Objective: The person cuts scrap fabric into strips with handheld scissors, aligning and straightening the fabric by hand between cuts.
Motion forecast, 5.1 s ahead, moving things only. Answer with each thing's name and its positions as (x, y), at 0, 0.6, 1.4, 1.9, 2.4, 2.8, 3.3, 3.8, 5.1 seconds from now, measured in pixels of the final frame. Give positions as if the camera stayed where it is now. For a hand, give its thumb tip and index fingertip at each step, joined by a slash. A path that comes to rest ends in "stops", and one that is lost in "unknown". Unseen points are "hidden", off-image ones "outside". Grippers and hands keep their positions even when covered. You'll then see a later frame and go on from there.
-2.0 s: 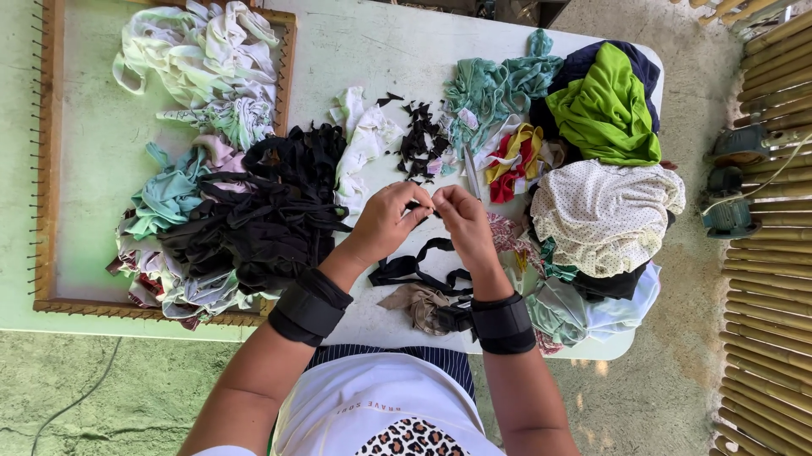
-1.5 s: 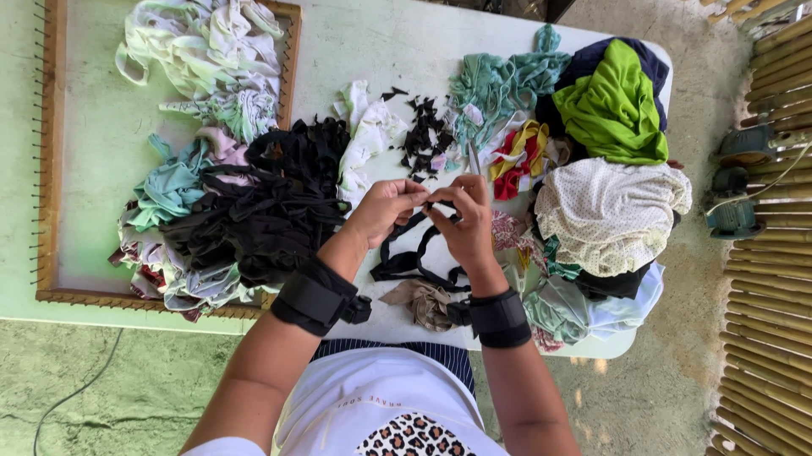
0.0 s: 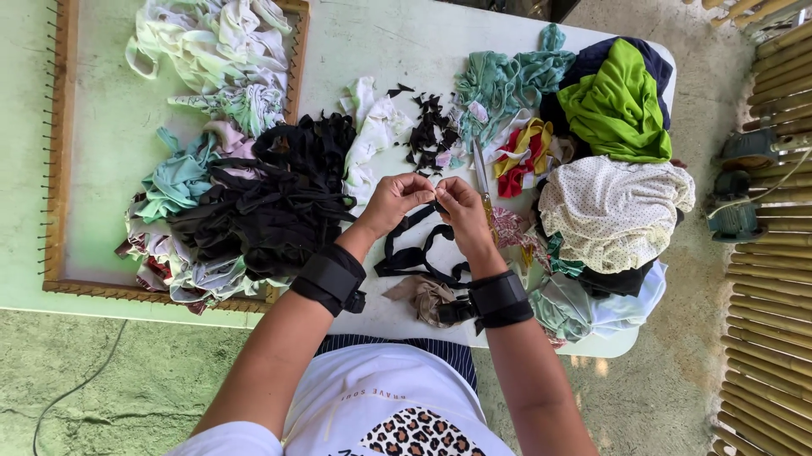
gold-handled scissors: (485, 193) (485, 193) (485, 193) (485, 193) (485, 193) (485, 193) (498, 190) (488, 192) (455, 170)
black fabric strip: (414, 217) (413, 221) (408, 225) (419, 222) (429, 212) (428, 215) (416, 206) (400, 207) (406, 201)
left hand: (430, 192)/(432, 191) (421, 193)/(421, 192) (415, 212)/(409, 199) (427, 220)/(423, 215) (436, 220)/(420, 203) (435, 202)/(433, 198) (420, 190)/(419, 184) (405, 170)/(404, 167) (416, 163)/(417, 160)
right hand: (438, 186)/(438, 192) (432, 208)/(434, 190) (430, 211)/(428, 201) (439, 203)/(432, 201) (444, 203)/(441, 208) (476, 214)/(474, 209) (477, 242)/(487, 230) (483, 244)/(493, 214) (441, 250)/(448, 210)

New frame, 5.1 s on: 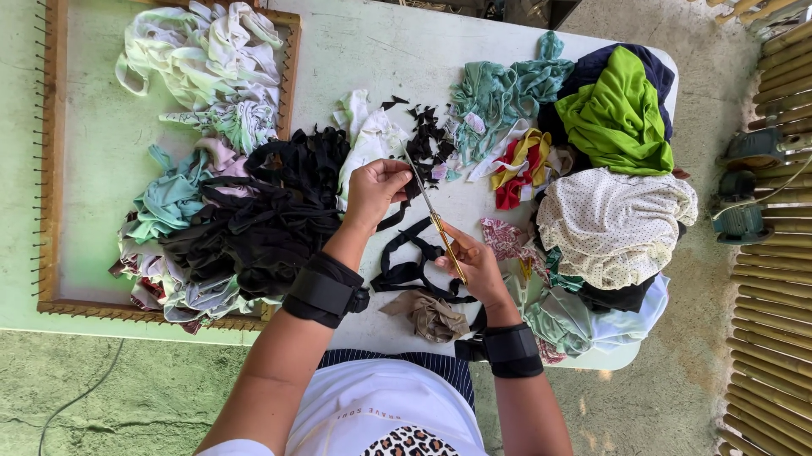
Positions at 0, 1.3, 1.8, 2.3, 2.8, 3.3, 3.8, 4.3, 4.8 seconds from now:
gold-handled scissors: (433, 213) (459, 160) (464, 159) (439, 209) (434, 212) (433, 210) (481, 211) (472, 219) (472, 219)
black fabric strip: (398, 212) (424, 204) (424, 217) (399, 198) (410, 201) (404, 209) (349, 219) (348, 224) (362, 223)
left hand: (408, 172)/(409, 169) (425, 204)/(419, 190) (431, 212)/(437, 209) (409, 178)/(406, 175) (415, 180)/(415, 177) (408, 177)/(409, 176) (335, 160)/(335, 164) (334, 190)/(333, 195) (387, 230)/(383, 221)
right hand: (435, 262)/(442, 220) (433, 204)/(454, 170) (442, 206)/(462, 163) (430, 250)/(444, 209) (417, 258)/(437, 215) (418, 254)/(434, 216) (467, 249)/(488, 219) (439, 246)/(445, 227) (413, 237)/(414, 235)

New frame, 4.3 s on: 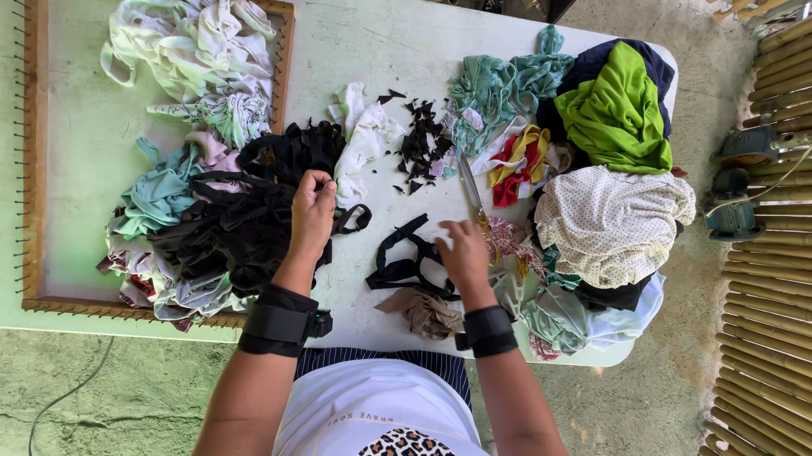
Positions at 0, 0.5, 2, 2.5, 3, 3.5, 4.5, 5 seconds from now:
left hand: (335, 183)/(334, 187) (390, 224)/(385, 215) (419, 223)/(419, 222) (418, 217)/(418, 213) (423, 222)/(424, 216) (421, 214)/(420, 210) (415, 221)/(421, 217) (412, 217)/(418, 215)
right hand: (440, 240)/(447, 221) (414, 231)/(416, 229) (437, 213)/(432, 213) (427, 220)/(425, 215) (442, 211)/(443, 210) (435, 213)/(430, 206) (427, 232)/(423, 226) (417, 245)/(413, 238)

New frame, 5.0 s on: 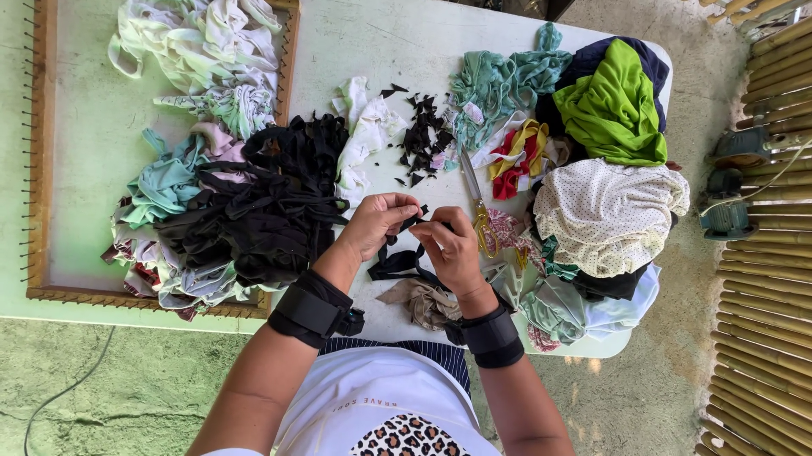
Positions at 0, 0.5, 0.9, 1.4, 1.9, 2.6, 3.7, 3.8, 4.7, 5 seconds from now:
right hand: (417, 233)/(413, 226) (437, 211)/(435, 210) (419, 234)/(417, 230) (429, 214)/(425, 214) (428, 219)/(425, 210) (423, 214)/(422, 214) (429, 208)/(426, 200) (430, 208)/(428, 200) (427, 218)/(431, 212) (432, 218)/(434, 212)

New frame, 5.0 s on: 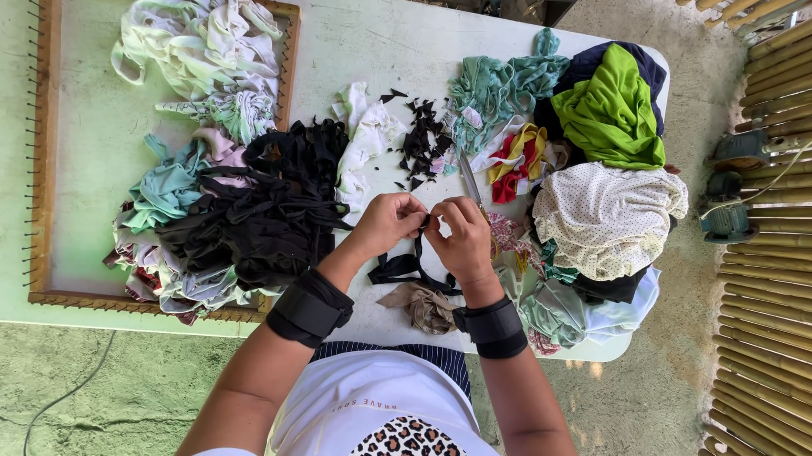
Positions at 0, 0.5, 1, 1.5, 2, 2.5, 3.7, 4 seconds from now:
left hand: (425, 216)/(424, 218) (420, 223)/(415, 216) (416, 225)/(410, 218) (411, 236)/(401, 235) (413, 231)/(423, 231) (426, 243)/(415, 251) (422, 243)/(419, 249) (407, 232)/(398, 243)
right hand: (434, 221)/(436, 215) (432, 229)/(435, 224) (420, 228)/(410, 238) (423, 236)/(426, 251) (432, 226)/(432, 237) (420, 247)/(431, 253) (425, 240)/(426, 239) (463, 240)/(468, 232)

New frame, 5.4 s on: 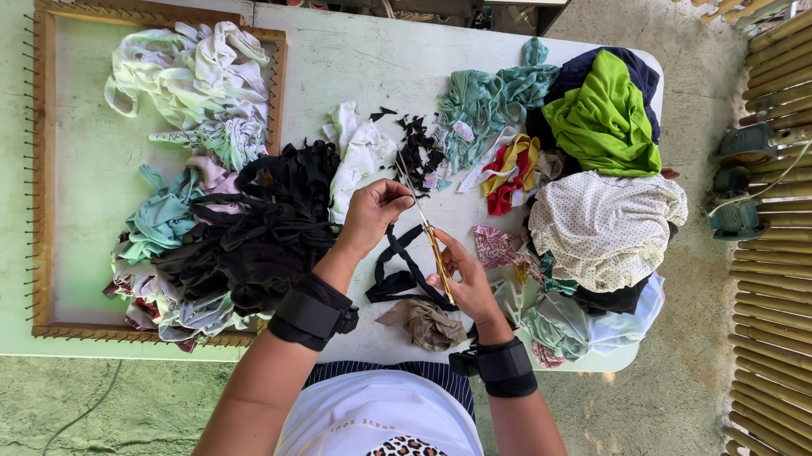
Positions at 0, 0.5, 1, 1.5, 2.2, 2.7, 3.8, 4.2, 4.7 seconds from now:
gold-handled scissors: (426, 225) (427, 224) (456, 199) (448, 183) (417, 229) (419, 226) (465, 225) stops
black fabric strip: (400, 281) (399, 282) (395, 284) (394, 285) (395, 286) (397, 283) (393, 287) (405, 227) (388, 234)
left hand: (411, 201)/(409, 197) (412, 200)/(409, 196) (405, 216)/(416, 205) (410, 228)/(418, 212) (401, 206)/(398, 196) (402, 203)/(400, 195) (400, 236)/(405, 211) (133, 147)/(119, 136) (223, 198)/(200, 177)
right hand: (422, 282)/(433, 231) (424, 273)/(432, 233) (424, 242)/(442, 198) (415, 227)/(441, 183) (412, 280)/(427, 234) (414, 274)/(422, 237) (401, 243)/(407, 197) (443, 238)/(444, 250) (455, 236)/(449, 233)

